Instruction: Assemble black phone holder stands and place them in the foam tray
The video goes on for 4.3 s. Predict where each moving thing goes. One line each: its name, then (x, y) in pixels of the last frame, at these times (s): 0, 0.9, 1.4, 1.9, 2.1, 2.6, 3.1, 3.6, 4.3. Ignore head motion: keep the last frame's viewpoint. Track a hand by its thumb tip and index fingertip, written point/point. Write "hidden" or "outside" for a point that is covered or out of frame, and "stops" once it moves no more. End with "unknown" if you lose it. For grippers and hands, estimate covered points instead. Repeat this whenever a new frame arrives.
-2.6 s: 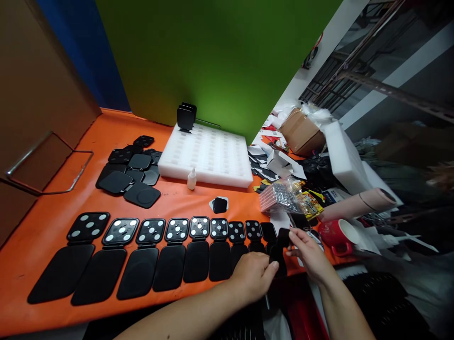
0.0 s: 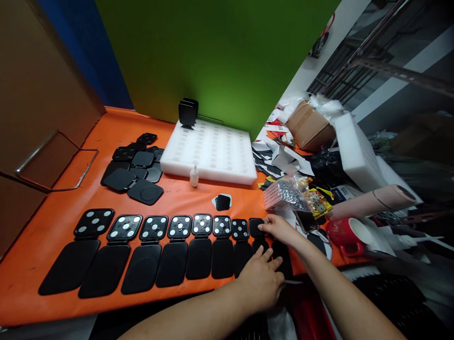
black square pad: (223, 202) (283, 260) (240, 230) stops
black square pad: hidden (222, 202) (222, 202) (222, 202) (222, 202) (222, 202) (222, 202) (222, 203) (220, 226)
left hand: (287, 289)/(282, 279) (285, 276)/(277, 279) (252, 283)/(257, 265) (252, 284)/(257, 264) (251, 284)/(257, 264) (251, 284)/(257, 265) (252, 284)/(257, 264) (253, 288)/(258, 265) (232, 277)/(235, 256)
right hand: (260, 227)/(266, 229) (291, 260)/(294, 267) (248, 230)/(252, 235) (247, 227)/(253, 233) (247, 228)/(252, 233) (245, 227)/(252, 233) (234, 209)/(234, 208) (222, 207)/(225, 199) (228, 224)/(232, 230)

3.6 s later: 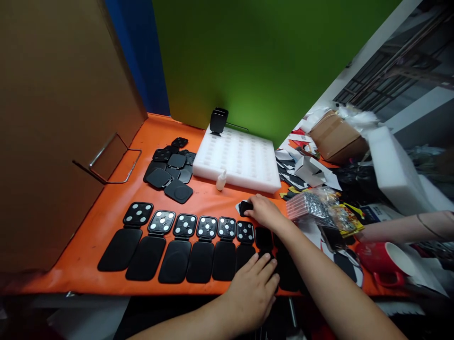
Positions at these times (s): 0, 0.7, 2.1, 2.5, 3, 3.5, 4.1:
black square pad: (245, 208) (245, 230) stops
black square pad: hidden (244, 209) (244, 209) (243, 208) (249, 212) (226, 228) (225, 227)
left hand: (280, 297)/(283, 275) (257, 283)/(259, 262) (255, 282)/(258, 263) (255, 282)/(259, 262) (254, 284)/(259, 265) (236, 274)/(242, 262) (235, 274)/(241, 262)
right hand: (245, 212)/(248, 205) (253, 229)/(257, 236) (248, 227)/(256, 234) (247, 214)/(248, 207) (251, 209)/(258, 214) (232, 226)/(238, 232) (231, 224)/(236, 232)

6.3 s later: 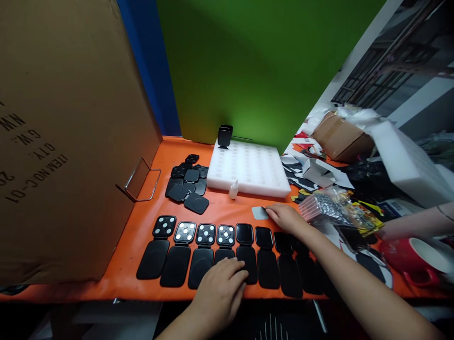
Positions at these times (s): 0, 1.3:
black square pad with white backing: (262, 212) (224, 235)
left hand: (242, 285)/(251, 275) (232, 277)/(238, 265)
right hand: (268, 210)/(266, 213) (227, 229)/(229, 231)

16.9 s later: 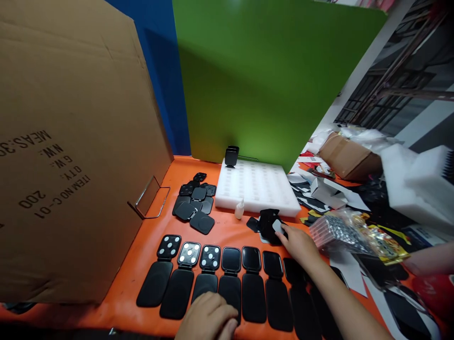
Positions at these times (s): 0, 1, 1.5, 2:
black square pad with white backing: (278, 227) (207, 259) stops
left hand: (228, 315)/(236, 316) (222, 300)/(226, 303) stops
right hand: (277, 231)/(279, 228) (211, 246)/(214, 254) (211, 245)/(214, 253) (224, 252)/(222, 253)

